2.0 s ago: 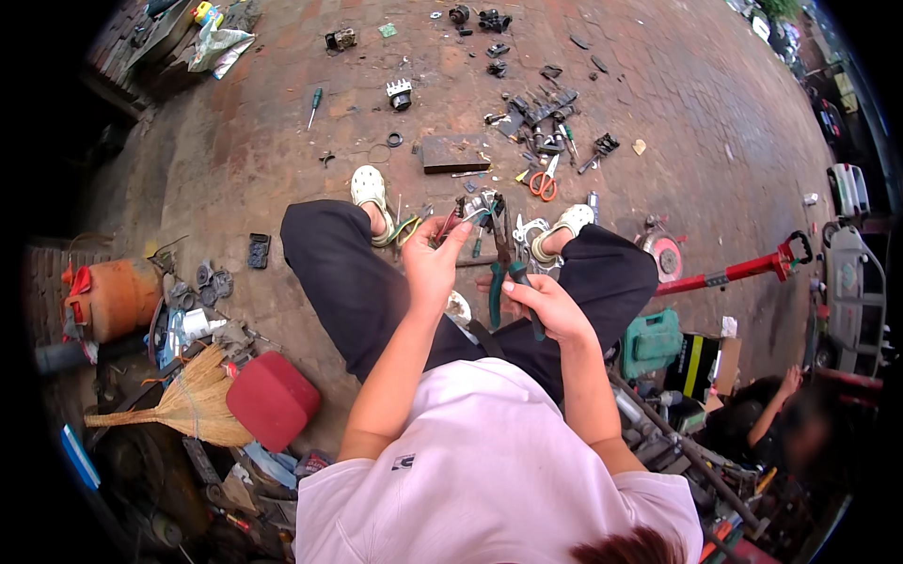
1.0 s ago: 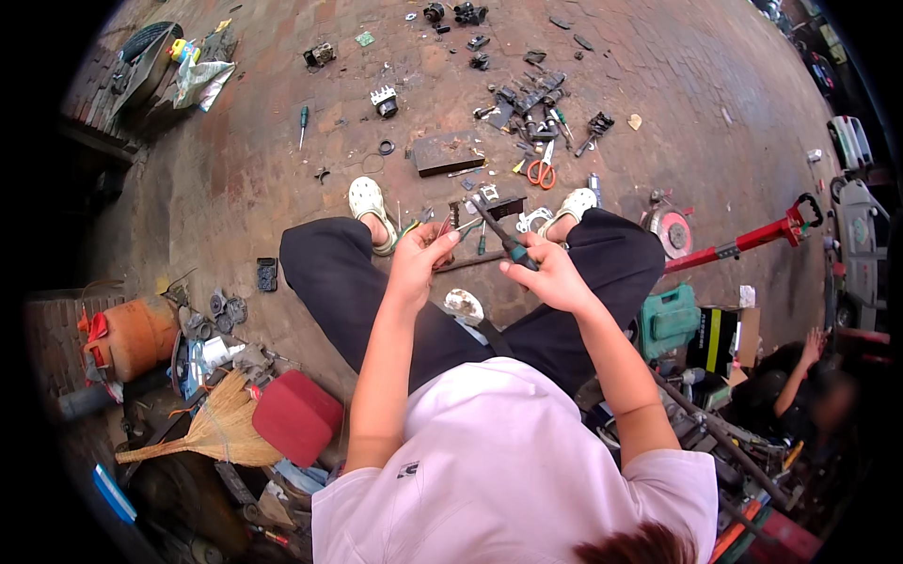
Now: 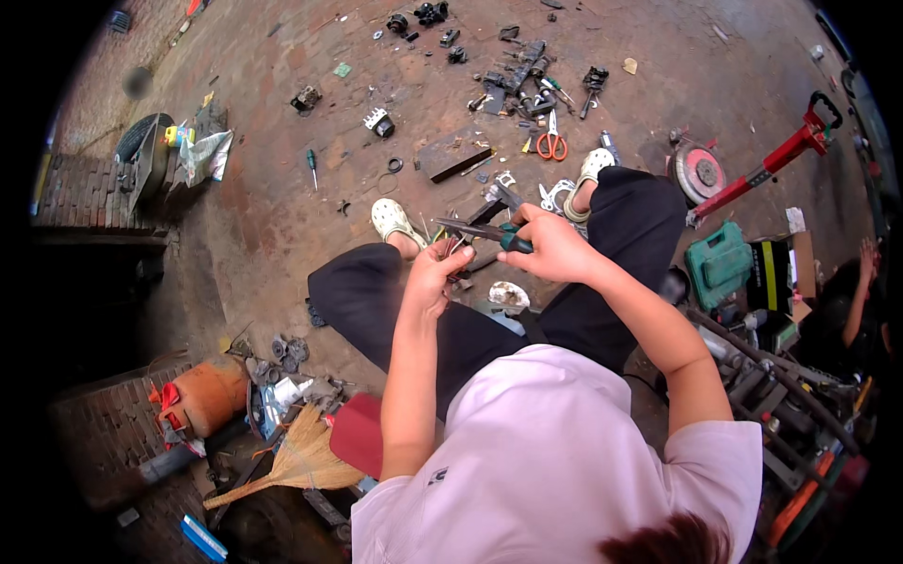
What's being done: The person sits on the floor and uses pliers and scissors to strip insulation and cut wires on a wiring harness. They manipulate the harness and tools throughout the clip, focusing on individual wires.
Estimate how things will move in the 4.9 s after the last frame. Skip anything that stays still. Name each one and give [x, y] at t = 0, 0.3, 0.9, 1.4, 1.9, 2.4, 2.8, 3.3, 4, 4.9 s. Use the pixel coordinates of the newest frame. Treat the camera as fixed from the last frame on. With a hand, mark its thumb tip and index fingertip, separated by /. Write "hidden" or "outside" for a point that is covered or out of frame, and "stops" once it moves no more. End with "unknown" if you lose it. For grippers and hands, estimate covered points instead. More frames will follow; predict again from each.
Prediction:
green-handled needle-nose pliers: [497, 235] [497, 245] [505, 255] [502, 241] [504, 237] [494, 244] [505, 254] [515, 259] [506, 254] [464, 240]
multicolored wiring harness: [456, 254] [455, 257] [459, 253] [458, 244] [469, 228] [458, 235] [470, 232] [471, 237] [460, 236] [435, 241]
black plastic connector plate: [487, 214] [491, 223] [501, 236] [505, 220] [503, 211] hidden hidden hidden hidden [457, 214]
left hand: [470, 251]/[467, 246] [467, 261]/[464, 251] [468, 254]/[467, 248] [467, 236]/[465, 238] [482, 226]/[479, 222] [475, 230]/[469, 229] [488, 237]/[483, 233] [487, 242]/[473, 241] [475, 236]/[466, 236] [450, 230]/[449, 224]
right hand: [507, 259]/[521, 251] [504, 267]/[521, 269] [503, 283]/[507, 281] [498, 257]/[510, 263] [493, 257]/[512, 269] [491, 270]/[506, 274] [504, 265]/[474, 288] [522, 257]/[491, 302] [500, 274]/[517, 290] [483, 261]/[496, 245]

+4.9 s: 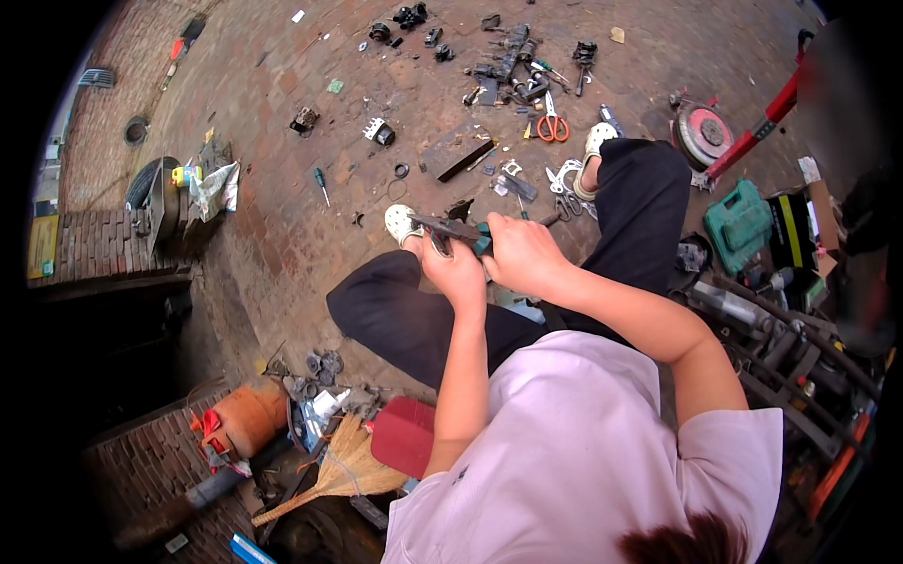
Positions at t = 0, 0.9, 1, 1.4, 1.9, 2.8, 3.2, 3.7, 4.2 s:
green-handled needle-nose pliers: [470, 235] [491, 248] [494, 248] [495, 245] [492, 243] [503, 228] [554, 215] [540, 235] [540, 235]
multicolored wiring harness: [440, 241] [451, 241] [454, 241] [455, 236] [453, 234] [460, 231] [376, 224] [382, 235] [386, 221]
black plastic connector plate: [459, 211] hidden hidden hidden [482, 214] [491, 209] [388, 201] [375, 209] [392, 208]
left hand: [454, 228]/[452, 222] [468, 236]/[464, 240] [469, 233]/[466, 239] [471, 232]/[466, 236] [468, 232]/[462, 233] [475, 222]/[471, 229] [384, 209]/[383, 227] [357, 220]/[371, 223] [385, 214]/[383, 216]
right hand: [490, 254]/[501, 237] [495, 258]/[494, 286] [496, 262]/[496, 286] [494, 257]/[500, 284] [483, 261]/[497, 284] [514, 252]/[527, 231] [538, 225]/[548, 230] [482, 260]/[489, 256] [459, 251]/[480, 244]

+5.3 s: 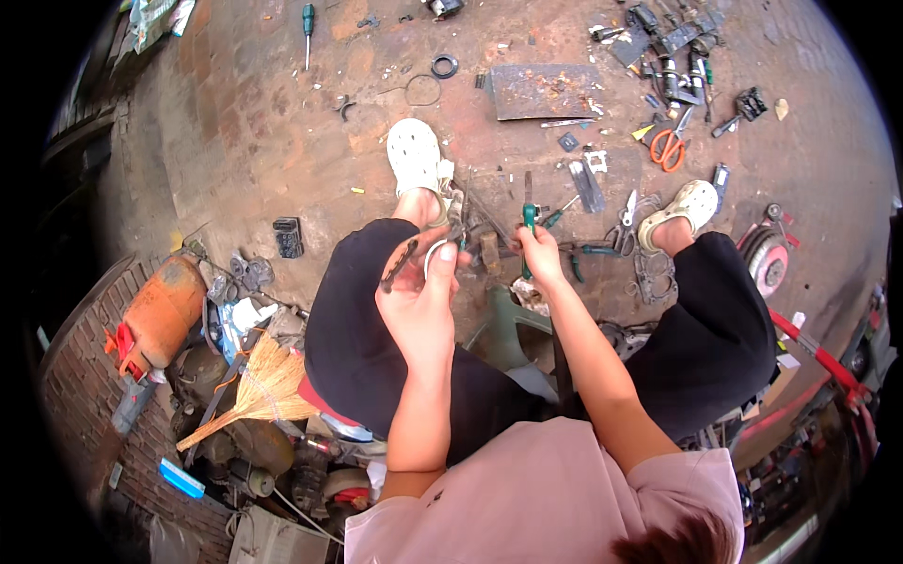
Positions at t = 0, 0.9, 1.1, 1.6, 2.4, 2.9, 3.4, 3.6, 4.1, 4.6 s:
yellow and green pliers: [529, 214] [588, 483] [593, 498] [603, 518] [645, 456] [653, 457] [630, 516] [626, 517] [622, 518] [618, 538]
multicolored wiring harness: [427, 257] [557, 415] [562, 425] [563, 476] [612, 426] [615, 390] [625, 417] [604, 436] [599, 437] [611, 474]
black plastic connector plate: [457, 234] [578, 400] [587, 415] [594, 472] [637, 426] [651, 382] [644, 413] [637, 429] [625, 433] [622, 469]
left hand: [447, 244]/[440, 234] [563, 405]/[564, 410] [570, 420]/[569, 424] [597, 479]/[592, 465] [643, 442]/[636, 403] [637, 389]/[640, 373] [590, 410]/[643, 421] [567, 420]/[634, 448] [573, 424]/[628, 446] [615, 476]/[625, 462]
right hand: [520, 232]/[519, 240] [579, 440]/[570, 423] [580, 452]/[572, 437] [586, 467]/[580, 459] [628, 411]/[643, 406] [634, 418]/[639, 406] [632, 472]/[612, 449] [632, 471]/[610, 452] [625, 471]/[608, 458] [616, 484]/[599, 476]

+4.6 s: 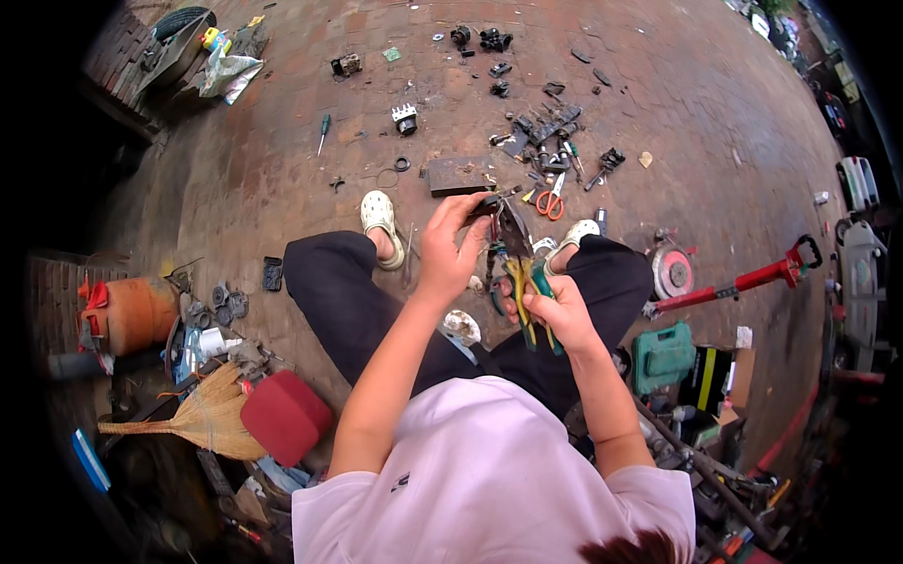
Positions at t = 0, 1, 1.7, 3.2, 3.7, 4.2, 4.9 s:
yellow and green pliers: [523, 269] [520, 258] [527, 267] [502, 271] [500, 265] [512, 282] [520, 271]
multicolored wiring harness: [492, 233] [498, 237] [484, 240] [471, 255] [473, 222] [475, 252] [486, 265]
black plastic connector plate: [488, 206] [495, 214] [470, 225] [446, 218] [450, 220] [477, 203] [468, 216]
left hand: [490, 220]/[485, 195] [494, 190]/[483, 205] [490, 194]/[475, 223] [476, 190]/[448, 189] [482, 188]/[452, 195] [459, 200]/[470, 183] [479, 213]/[458, 198]
right hand: [525, 299]/[506, 293] [516, 278]/[519, 269] [533, 290]/[538, 281] [504, 305]/[505, 294] [502, 288]/[509, 280] [510, 312]/[518, 322] [520, 304]/[531, 300]

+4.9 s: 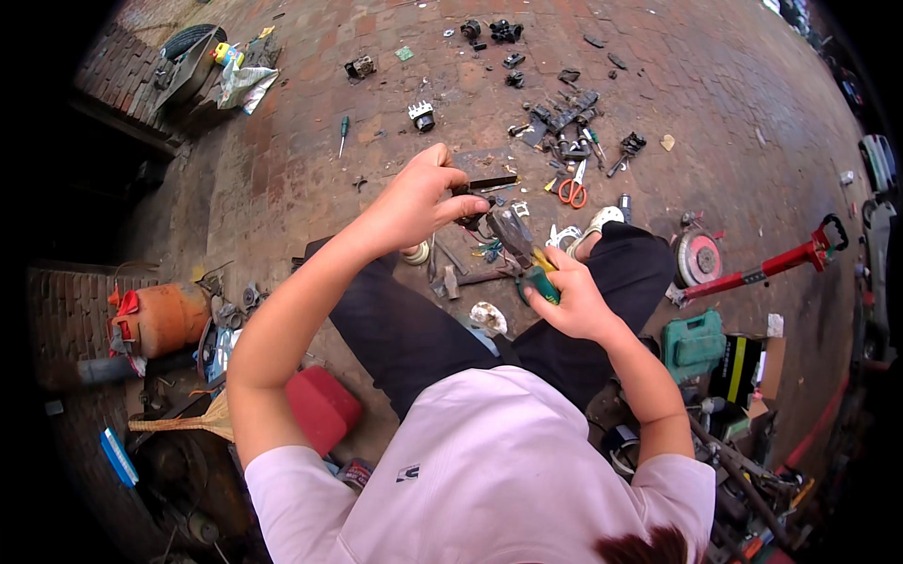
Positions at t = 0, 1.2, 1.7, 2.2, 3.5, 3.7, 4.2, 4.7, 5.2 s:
yellow and green pliers: [531, 261] [543, 266] [540, 267] [563, 280] [559, 291] [575, 282] [592, 277] [583, 227] [581, 229]
multicolored wiring harness: [488, 248] [488, 248] [488, 248] [488, 248] [519, 251] [526, 241] [504, 212] [510, 229] [499, 240]
black plastic connector plate: [471, 209] [470, 263] [487, 210] [395, 283] hidden hidden hidden hidden hidden
left hand: [481, 205]/[461, 191] [486, 238]/[468, 267] [469, 249]/[490, 217] [414, 286]/[398, 304] [494, 238]/[532, 251] [508, 255]/[532, 241] [484, 231]/[508, 221] [507, 251]/[517, 233] [502, 236]/[499, 230]
right hand: [531, 295]/[543, 291] [552, 292]/[564, 283] [543, 300]/[557, 304] [575, 301]/[581, 289] [548, 307]/[547, 311] [567, 306]/[559, 308] [575, 305]/[564, 315] [539, 242]/[537, 240] [537, 248]/[541, 251]

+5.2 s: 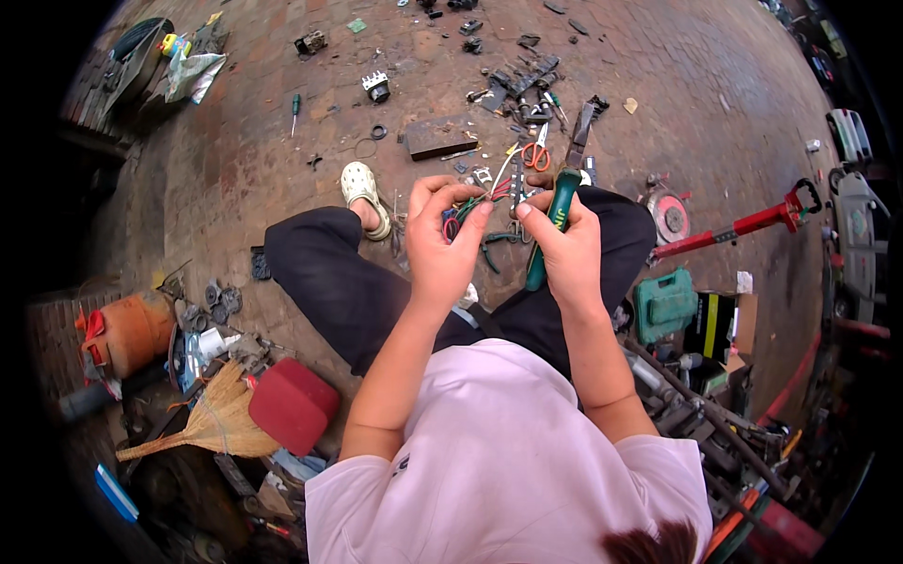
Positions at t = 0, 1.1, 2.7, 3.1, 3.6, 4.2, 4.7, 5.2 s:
yellow and green pliers: [566, 189] [501, 251] [454, 250] [446, 243] [459, 231] [473, 236] [502, 225] [508, 223]
multicolored wiring harness: [483, 203] [438, 183] [425, 231] [430, 231] [437, 223] [456, 220] [489, 224] [512, 220]
left hand: [482, 200]/[477, 193] [449, 183]/[438, 180] [442, 246]/[431, 216] [448, 238]/[435, 216] [439, 227]/[425, 219] [443, 220]/[443, 215] [469, 221]/[472, 229] [476, 210]/[484, 216]
right hand: [520, 210]/[524, 214] [497, 293]/[494, 296] [465, 283]/[478, 264] [449, 270]/[474, 241] [466, 253]/[485, 232] [476, 261]/[488, 236] [510, 240]/[527, 215] [518, 249]/[532, 225]

